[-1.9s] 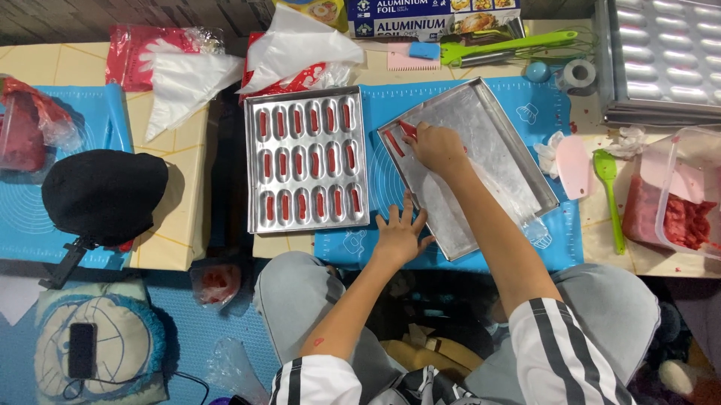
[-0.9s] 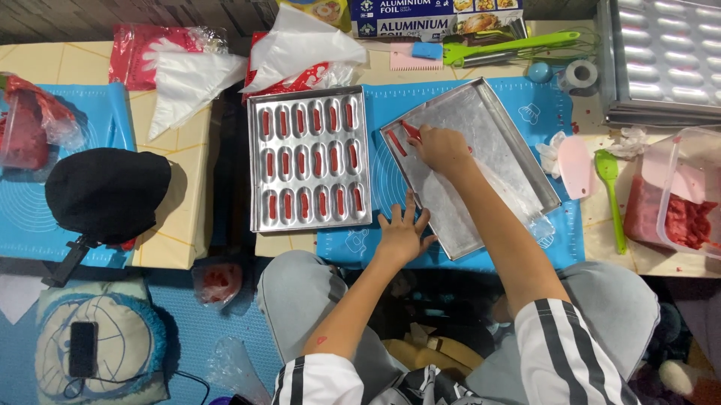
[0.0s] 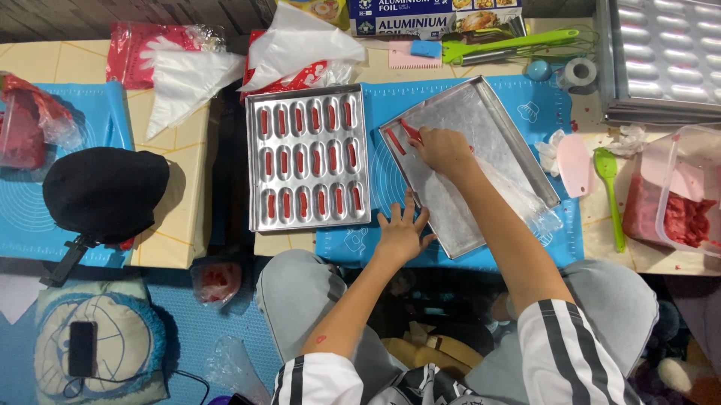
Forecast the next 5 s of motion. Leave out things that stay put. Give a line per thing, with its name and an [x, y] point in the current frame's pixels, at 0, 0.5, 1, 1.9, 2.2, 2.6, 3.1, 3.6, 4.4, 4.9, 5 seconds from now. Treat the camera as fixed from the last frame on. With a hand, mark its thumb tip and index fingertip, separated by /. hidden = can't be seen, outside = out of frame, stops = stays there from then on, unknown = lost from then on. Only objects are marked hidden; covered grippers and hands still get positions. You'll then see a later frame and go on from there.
clear piping bag with red batter: [466, 164] [470, 165] [472, 166] [476, 168] [477, 167] [478, 168] [480, 169] [483, 170] stops
right hand: [413, 139]/[426, 133] [414, 139]/[426, 134] [415, 141]/[427, 138] [419, 145]/[429, 142] [420, 146]/[429, 141] [421, 147]/[430, 143] [422, 149]/[432, 145] [424, 152]/[433, 148] [427, 154]/[435, 150] stops

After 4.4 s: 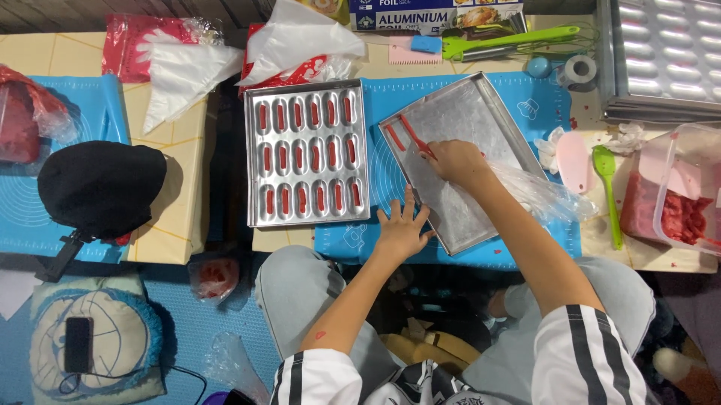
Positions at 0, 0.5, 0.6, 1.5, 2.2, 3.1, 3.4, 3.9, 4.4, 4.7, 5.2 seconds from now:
clear piping bag with red batter: [483, 171] [484, 173] [485, 173] [495, 180] [512, 196] [514, 205] [512, 198] [514, 192] [499, 197] [491, 198] [484, 192]
right hand: [426, 152]/[434, 148] [427, 154]/[434, 152] [427, 154]/[434, 151] [433, 158]/[446, 164] [479, 182]/[494, 173] [482, 187]/[490, 171] [486, 181]/[489, 170] [504, 154]/[508, 164] [509, 154]/[502, 155] stops

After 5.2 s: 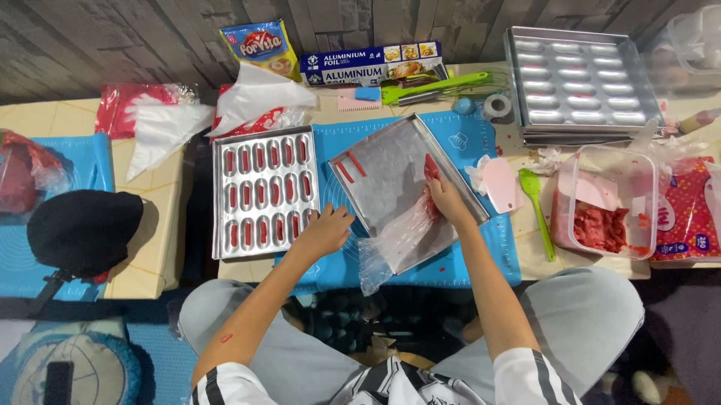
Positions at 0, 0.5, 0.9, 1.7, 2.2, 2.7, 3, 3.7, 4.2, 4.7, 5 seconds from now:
clear piping bag with red batter: [417, 214] [401, 207] [403, 212] [399, 214] [418, 205] [400, 186] stops
left hand: [347, 231]/[350, 218] [343, 242]/[359, 225] [343, 246]/[360, 227] [349, 248]/[361, 227] [351, 246]/[363, 227] [350, 248]/[363, 227] [348, 248]/[364, 228] [363, 236]/[369, 221] [364, 234]/[369, 221] [365, 234]/[366, 224] [365, 234]/[371, 220]
right hand: [431, 178]/[425, 181] [429, 173]/[413, 171] [424, 176]/[420, 175] [409, 180]/[405, 177] [380, 157]/[400, 168] [361, 155]/[382, 160] [362, 157]/[381, 161] [360, 157]/[380, 161] [362, 159]/[382, 160] stops

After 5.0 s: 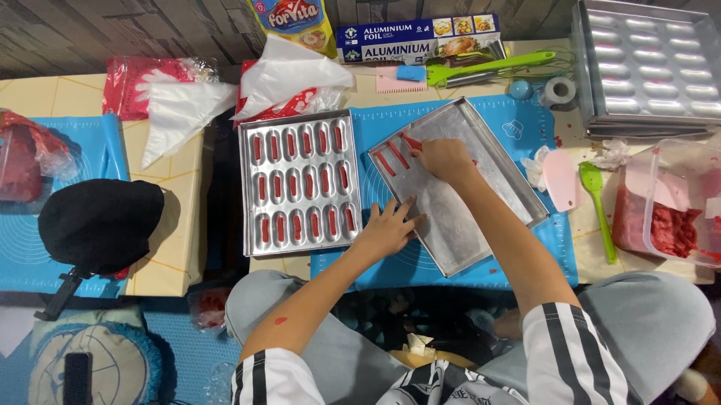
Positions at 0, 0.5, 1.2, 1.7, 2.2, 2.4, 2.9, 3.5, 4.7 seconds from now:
clear piping bag with red batter: [454, 181] [455, 181] [457, 182] [458, 182] [460, 182] [460, 182] [462, 183] [464, 185] [469, 186]
right hand: [414, 149]/[430, 149] [414, 150]/[431, 150] [415, 152]/[432, 152] [415, 153]/[432, 152] [416, 154]/[433, 155] [416, 154]/[434, 155] [418, 155]/[435, 157] [420, 157]/[437, 159] [423, 161]/[439, 163]

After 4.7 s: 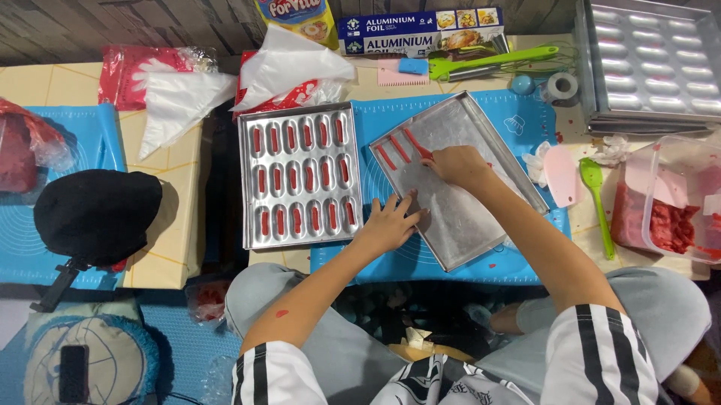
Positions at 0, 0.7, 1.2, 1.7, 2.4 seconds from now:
clear piping bag with red batter: [470, 185] [473, 184] [475, 184] [475, 181] [484, 197]
right hand: [424, 159]/[440, 161] [427, 162]/[445, 166] [428, 165]/[448, 169] [428, 165]/[449, 168] [434, 165]/[452, 180]

